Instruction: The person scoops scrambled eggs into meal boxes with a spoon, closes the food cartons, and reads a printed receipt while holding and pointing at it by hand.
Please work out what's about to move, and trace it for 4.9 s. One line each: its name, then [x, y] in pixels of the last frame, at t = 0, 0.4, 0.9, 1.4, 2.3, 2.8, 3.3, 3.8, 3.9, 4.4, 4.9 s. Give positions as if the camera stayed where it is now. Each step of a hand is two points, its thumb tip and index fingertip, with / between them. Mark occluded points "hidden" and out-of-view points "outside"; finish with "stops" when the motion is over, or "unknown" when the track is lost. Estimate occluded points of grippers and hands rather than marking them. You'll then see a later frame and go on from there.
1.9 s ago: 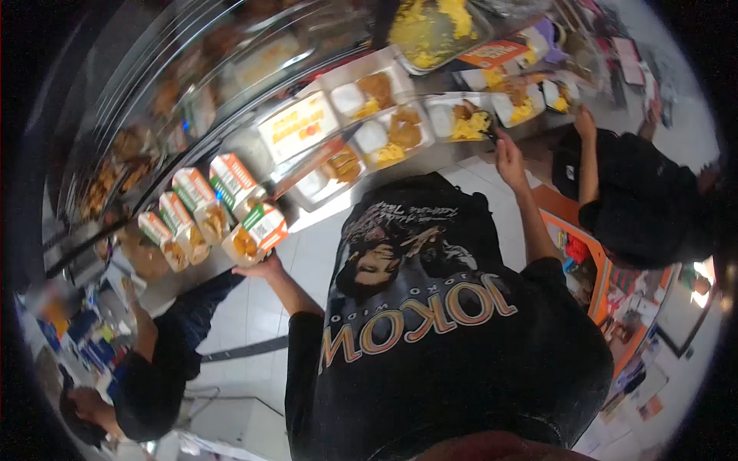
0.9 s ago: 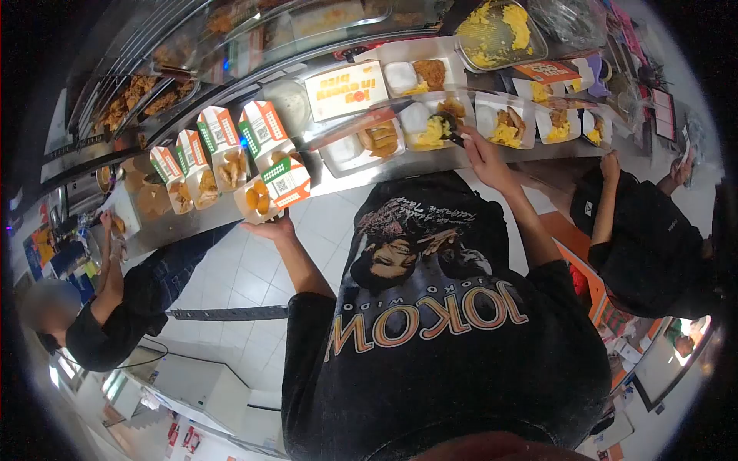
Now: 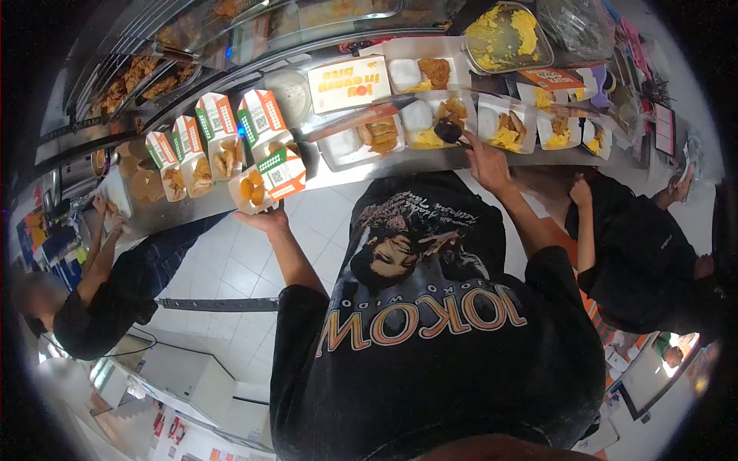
black serving spoon: [451, 133] [475, 109] [544, 30] [508, 20] [488, 23] [467, 37] [485, 20] [535, 56] [508, 86] [369, 142] [385, 146]
left hand: [233, 216]/[244, 191] [231, 210]/[239, 175] [234, 229]/[246, 200] [236, 219]/[247, 193] [237, 221]/[244, 192] [237, 218]/[246, 189] [237, 220]/[245, 190] [238, 211]/[242, 190] [237, 210]/[241, 195] [236, 209]/[242, 205] [232, 229]/[240, 223]
right hand: [470, 151]/[467, 132] [492, 133]/[487, 128] [547, 42]/[550, 37] [518, 39]/[514, 31] [491, 24]/[487, 25] [473, 34]/[474, 33] [494, 18]/[482, 17] [555, 70]/[541, 71] [532, 99]/[516, 101] [396, 154]/[384, 142] [399, 168]/[394, 165]

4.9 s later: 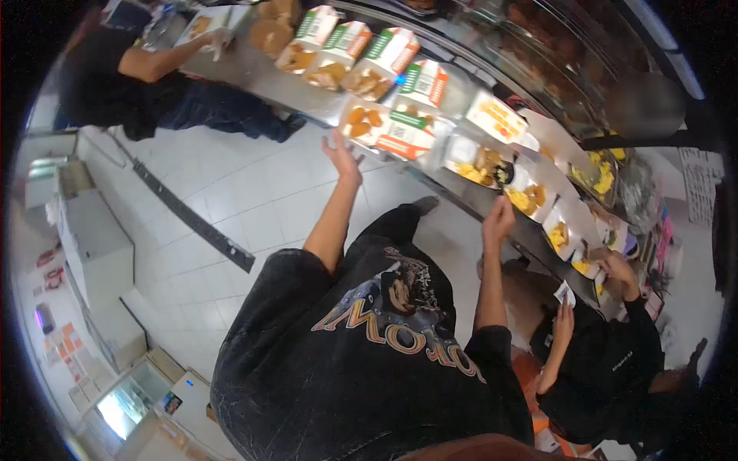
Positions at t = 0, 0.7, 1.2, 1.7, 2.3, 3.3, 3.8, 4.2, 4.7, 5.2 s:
black serving spoon: [504, 176] [527, 178] [604, 188] hidden hidden hidden hidden hidden [605, 175] [605, 175]
green and orange nugget carton: [386, 128] [385, 132] [372, 129] [382, 124] [382, 123] [360, 100] stops
left hand: [332, 130]/[326, 137] [337, 121]/[337, 124] [327, 123]/[322, 125] [341, 138]/[338, 142] [336, 112]/[340, 111] [321, 131]/[331, 127] [321, 128]/[323, 122] [314, 137]/[315, 141] [333, 210]/[323, 206] [316, 133]/[313, 129]
right hand: [502, 198]/[497, 195] [523, 190]/[515, 173] [608, 187]/[601, 184] [609, 159]/[596, 154] [418, 132]/[422, 134] [379, 129]/[385, 122] [426, 163]/[430, 165] [448, 192]/[446, 196] [440, 273]/[436, 273] [447, 255]/[447, 252]

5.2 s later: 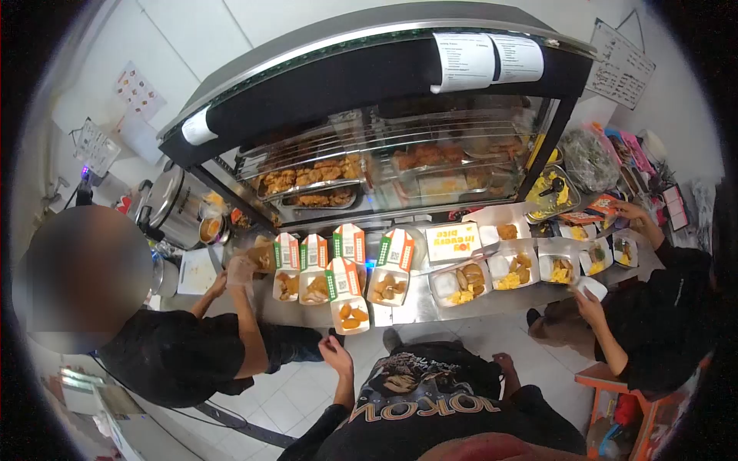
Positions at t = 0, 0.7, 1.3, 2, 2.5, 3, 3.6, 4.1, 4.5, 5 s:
green and orange nugget carton: [347, 298] [352, 299] [347, 321] [402, 285] [403, 270] stops
green and orange carton of chicken pieces: [392, 270] [392, 270] [364, 265] stops
left hand: [331, 339]/[327, 336] [336, 321]/[335, 316] [334, 346]/[336, 343] [386, 311]/[385, 307] [365, 353]/[365, 355] [466, 342]/[462, 315] [382, 408]/[380, 411] [451, 267]/[443, 256] [431, 250]/[432, 249] [419, 245]/[418, 243]
right hand: [491, 357]/[491, 355] [408, 300]/[419, 283] [373, 274]/[373, 270] [435, 289]/[425, 284] [471, 343]/[463, 340] [448, 328]/[413, 335] [493, 316]/[484, 318] [490, 295]/[480, 298] [489, 288]/[474, 292] [496, 296]/[489, 295]

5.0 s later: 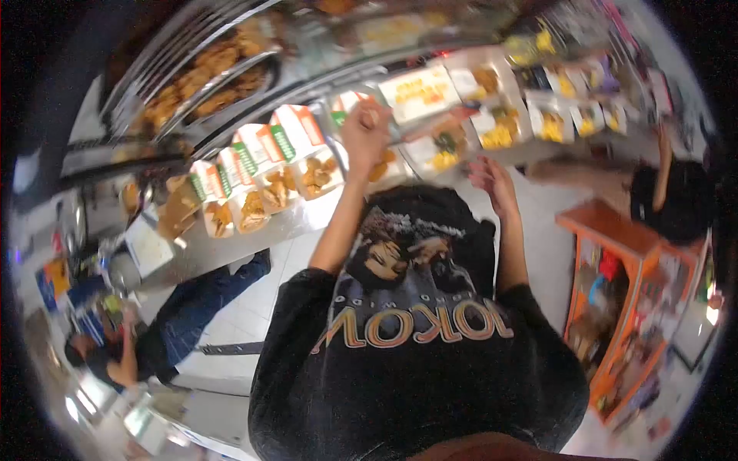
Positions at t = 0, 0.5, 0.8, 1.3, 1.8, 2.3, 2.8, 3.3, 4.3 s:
orange Mang Katsu meal box: [550, 121] [550, 121] [550, 121] [550, 121] [550, 121] [550, 121] [544, 119] [566, 114] [576, 134]
left hand: [382, 114]/[380, 111] [428, 168]/[465, 151] [409, 230]/[407, 224] [370, 264]/[372, 269] [426, 215]/[423, 222] [492, 174]/[481, 186] [583, 96]/[583, 84] [574, 118]/[574, 108] [574, 157]/[570, 134]
right hand: [491, 160]/[479, 158] [448, 200]/[443, 145] [478, 179]/[463, 163] [493, 210]/[490, 196] [529, 181]/[522, 168] [573, 144]/[570, 150] [558, 133]/[553, 146] [572, 123]/[560, 130] [590, 124]/[579, 126]

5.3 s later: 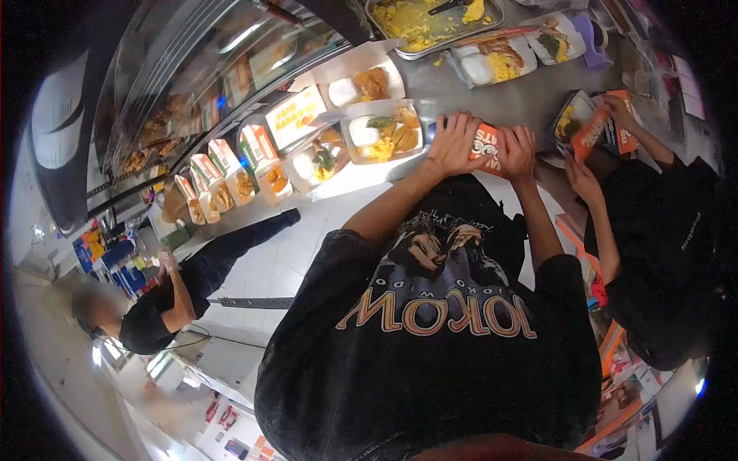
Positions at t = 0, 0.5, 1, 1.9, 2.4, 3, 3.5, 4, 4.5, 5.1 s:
orange Mang Katsu meal box: [484, 148] [484, 144] [490, 126] [489, 121] [502, 110] [568, 124] stops
orange Mang Katsu meal box: [384, 133] [384, 133] [384, 133] [384, 133] [387, 138] [448, 123] [447, 154] [443, 148] [441, 147] [435, 132]
left hand: [490, 153]/[475, 118] [457, 145]/[447, 126] [453, 130]/[449, 115] [477, 112]/[466, 94] [357, 144]/[358, 134] [435, 144]/[429, 116] [444, 156]/[422, 115] [442, 175]/[416, 121] [443, 171]/[415, 126] [406, 134]/[394, 140]
right hand: [495, 134]/[502, 129] [507, 151]/[515, 150] [521, 143]/[526, 134] [503, 99]/[509, 97] [469, 141]/[480, 111] [464, 109]/[464, 105] [432, 126]/[432, 114] [442, 136]/[444, 116] [446, 132]/[452, 115] [464, 132]/[467, 127]

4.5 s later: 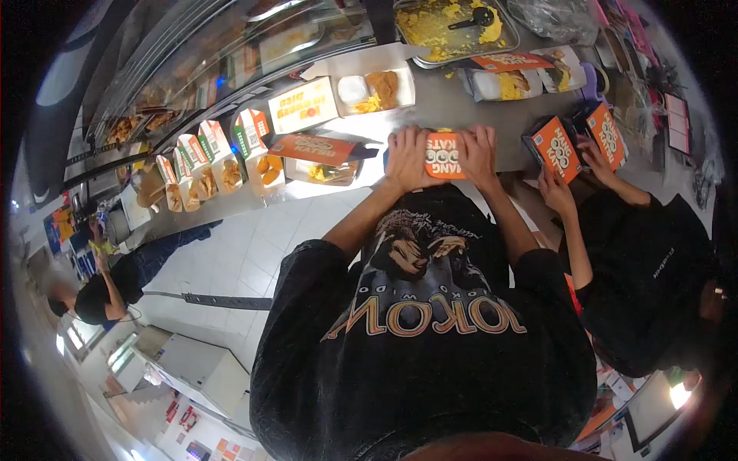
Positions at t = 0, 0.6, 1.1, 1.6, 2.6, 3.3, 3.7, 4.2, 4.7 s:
orange Mang Katsu meal box: [443, 156] [437, 141] [450, 131] [444, 125] [445, 121] [454, 132] [452, 131] [471, 121] [481, 131]
orange Mang Katsu meal box: [322, 161] [322, 161] [322, 161] [322, 161] [322, 161] [322, 161] [322, 161] [322, 161] [349, 144]
left hand: [448, 178]/[426, 132] [414, 138]/[400, 143] [417, 137]/[411, 124] [417, 128]/[410, 128] [426, 127]/[404, 107] [453, 133]/[432, 112] [456, 135]/[433, 113] [319, 140]/[299, 130] [305, 161]/[287, 142]
right hand: [454, 141]/[461, 127] [469, 143]/[471, 140] [485, 136]/[487, 126] [481, 128]/[483, 120] [468, 107]/[473, 93] [468, 115]/[473, 113] [463, 118]/[467, 106] [465, 145]/[477, 117] [367, 162]/[374, 153]

